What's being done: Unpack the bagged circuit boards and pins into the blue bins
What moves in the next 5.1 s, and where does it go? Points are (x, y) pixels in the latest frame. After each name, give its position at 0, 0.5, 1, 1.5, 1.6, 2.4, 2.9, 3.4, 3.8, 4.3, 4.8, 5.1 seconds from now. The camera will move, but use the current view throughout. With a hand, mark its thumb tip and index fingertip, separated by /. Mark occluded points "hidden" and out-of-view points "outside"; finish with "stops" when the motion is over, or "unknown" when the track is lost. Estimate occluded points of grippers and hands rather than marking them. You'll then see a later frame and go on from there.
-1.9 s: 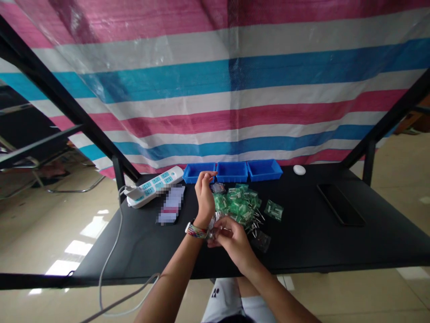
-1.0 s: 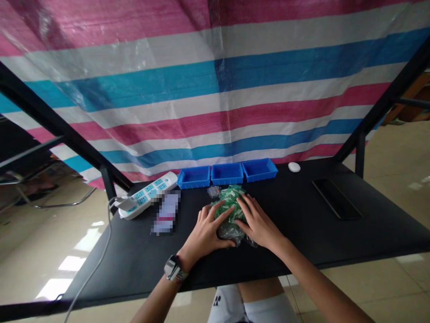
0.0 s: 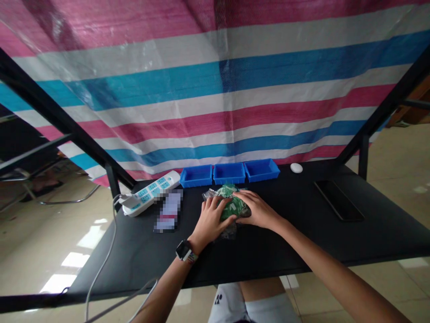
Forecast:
pile of bagged circuit boards and pins: (232, 208) (232, 213) (235, 216) (238, 221) (239, 220) (243, 215) (239, 221) stops
bagged green circuit board: hidden hidden hidden hidden hidden hidden hidden (249, 179) (241, 176) (236, 191) (234, 197) (235, 196)
left hand: (235, 216)/(233, 199) (234, 217)/(231, 195) (236, 210)/(235, 195) (231, 205)/(230, 194) (231, 212)/(230, 195) (251, 241)/(246, 208) (233, 161)/(239, 163) (258, 161)/(258, 164) (243, 176)/(238, 177) (232, 190)/(229, 193) (230, 191)/(225, 201) (224, 186)/(228, 204)
right hand: (238, 220)/(233, 194) (245, 218)/(235, 197) (243, 216)/(234, 200) (253, 218)/(240, 195) (255, 221)/(244, 194) (260, 210)/(253, 195) (261, 207)/(252, 201) (256, 176)/(255, 176) (248, 174)/(246, 172) (241, 189)/(240, 188) (238, 194)/(239, 194) (241, 191)/(239, 190)

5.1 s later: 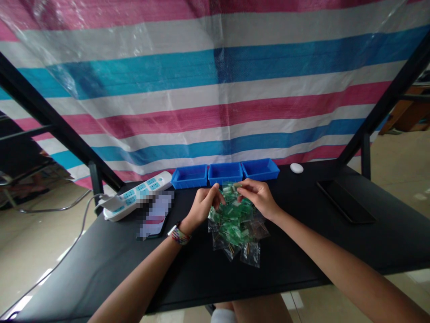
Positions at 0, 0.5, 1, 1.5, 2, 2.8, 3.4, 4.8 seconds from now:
bagged green circuit board: (229, 192) (229, 189) (232, 190) (255, 172) (249, 171) stops
left hand: (219, 183)/(223, 205) (226, 189)/(227, 195) (226, 190)/(228, 183) (216, 189)/(218, 177) (216, 190)/(217, 178) (216, 190)/(219, 180) (218, 192)/(223, 186) (226, 194)/(224, 209)
right hand: (237, 190)/(236, 189) (241, 189)/(235, 192) (236, 189)/(234, 187) (254, 177)/(254, 169) (254, 176)/(250, 175) (244, 200)/(241, 202) (245, 204)/(239, 197) (237, 195)/(237, 191)

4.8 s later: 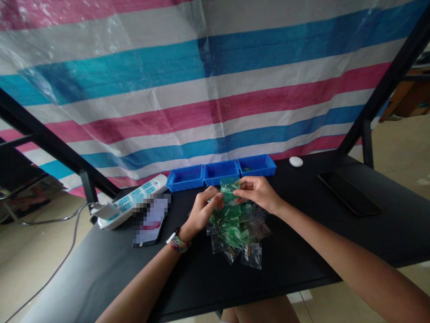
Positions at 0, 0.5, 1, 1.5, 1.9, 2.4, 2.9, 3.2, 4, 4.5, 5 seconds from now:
bagged green circuit board: (230, 189) (230, 195) (228, 188) (241, 178) (265, 153) (258, 161) (249, 170) stops
bagged green circuit board: hidden hidden hidden hidden (218, 199) (216, 197) (226, 192) (227, 193) stops
left hand: (223, 194)/(222, 210) (222, 190)/(223, 205) (224, 191)/(221, 196) (224, 192)/(226, 194) (223, 201)/(226, 191) (221, 196)/(224, 191) (219, 189)/(224, 187) (222, 190)/(224, 187) (218, 186)/(217, 207) (226, 192)/(226, 192) (225, 193)/(228, 186)
right hand: (233, 195)/(234, 191) (240, 191)/(234, 193) (240, 187)/(235, 167) (242, 179)/(242, 178) (266, 162)/(263, 151) (260, 169)/(253, 163) (231, 196)/(228, 191) (230, 198)/(230, 190) (235, 191)/(235, 188) (241, 188)/(232, 191) (232, 193)/(230, 189)

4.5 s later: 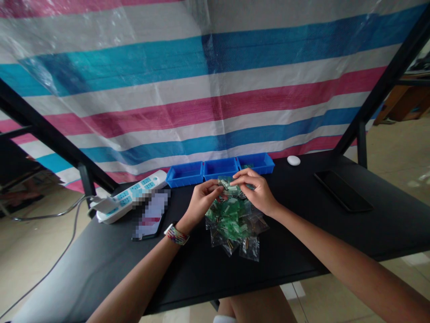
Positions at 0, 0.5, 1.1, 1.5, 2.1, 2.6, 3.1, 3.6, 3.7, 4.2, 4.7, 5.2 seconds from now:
bagged green circuit board: (228, 187) (229, 186) (256, 151) (253, 156) (249, 165) (249, 165) (249, 165) (249, 165) (249, 165) (249, 165) hidden hidden
bagged green circuit board: hidden hidden hidden (223, 198) (224, 190) (226, 191) (232, 190) (228, 185) (231, 187) (270, 151) (254, 165) (253, 165)
left hand: (225, 187)/(225, 188) (225, 188)/(227, 182) (234, 209)/(239, 193) (233, 205)/(234, 194) (227, 189)/(220, 191) (215, 178)/(220, 193) (226, 186)/(225, 200) (225, 187)/(224, 191) (226, 188)/(223, 189) (225, 196)/(229, 190) stops
right hand: (240, 184)/(231, 186) (231, 188)/(230, 184) (258, 163)/(254, 154) (249, 172)/(243, 169) (229, 196)/(228, 194) (230, 191)/(232, 189) (238, 187)/(233, 189) (232, 188)/(229, 174) (229, 191)/(229, 184) (272, 153)/(272, 151) (256, 169)/(253, 170) (254, 184)/(250, 184)

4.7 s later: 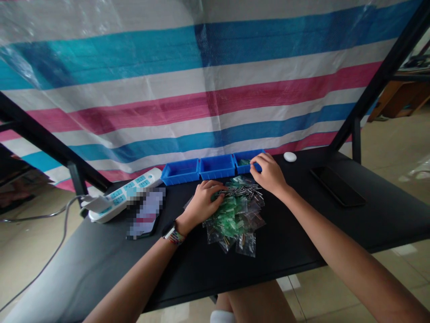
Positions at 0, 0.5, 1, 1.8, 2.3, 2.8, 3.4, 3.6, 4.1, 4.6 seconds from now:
small clear bag of pins: hidden (241, 183) (231, 184) (224, 188) (226, 187) (221, 183) (281, 140) (272, 135) (210, 167) (210, 167)
left hand: (223, 194)/(229, 191) (223, 193)/(227, 191) (226, 190)/(225, 193) (218, 182)/(216, 206) (223, 187)/(222, 193) (221, 186)/(219, 186) (215, 192)/(220, 188) (218, 193)/(221, 190) (214, 192)/(215, 185) (210, 192)/(214, 184)
right hand: (253, 166)/(249, 167) (250, 181)/(246, 182) (231, 179)/(233, 178) (227, 185)/(228, 184) (232, 187)/(224, 190) (226, 190)/(223, 176) (285, 140)/(284, 137) (276, 141)/(273, 133) (241, 170)/(233, 166) (233, 181)/(227, 183)

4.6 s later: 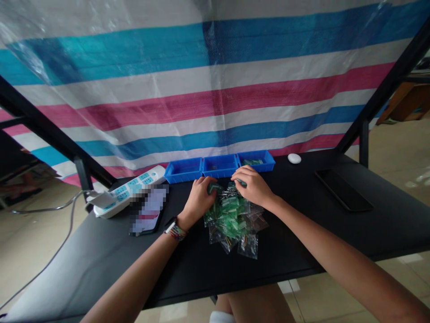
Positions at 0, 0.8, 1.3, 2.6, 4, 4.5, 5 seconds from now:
small clear bag of pins: (213, 166) (211, 166) (190, 154) (188, 170) stops
bagged green circuit board: (216, 188) (209, 189) (206, 189) (213, 180) (259, 159) (259, 160) (259, 163)
small clear bag of pins: hidden hidden hidden hidden (194, 206) (194, 203) (214, 184)
left hand: (212, 192)/(217, 184) (210, 187)/(213, 179) (208, 181)/(207, 179) (215, 180)/(211, 190) (196, 203)/(198, 203) (196, 207)/(199, 201) (213, 183)/(209, 180)
right hand: (236, 182)/(229, 184) (217, 173)/(216, 170) (193, 157)/(193, 155) (229, 183)/(218, 180) (258, 159)/(256, 154) (247, 167)/(241, 163) (215, 189)/(217, 186)

